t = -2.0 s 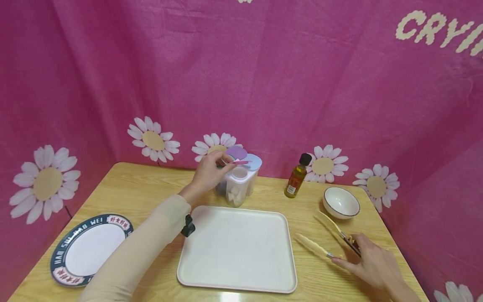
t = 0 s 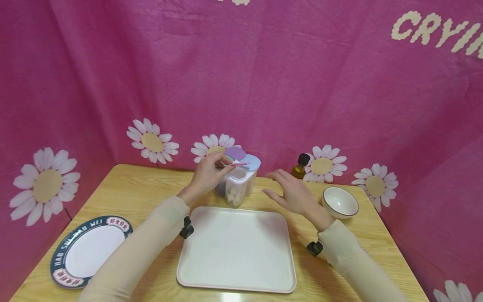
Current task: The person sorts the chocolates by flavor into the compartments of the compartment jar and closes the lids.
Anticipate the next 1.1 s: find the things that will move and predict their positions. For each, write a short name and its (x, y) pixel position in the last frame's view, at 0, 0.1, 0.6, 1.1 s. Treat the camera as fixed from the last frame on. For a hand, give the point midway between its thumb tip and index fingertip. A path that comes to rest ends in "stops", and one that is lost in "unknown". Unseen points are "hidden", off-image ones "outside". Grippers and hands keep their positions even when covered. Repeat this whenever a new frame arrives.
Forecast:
right hand: (266, 183) (261, 177) (245, 167) (246, 174)

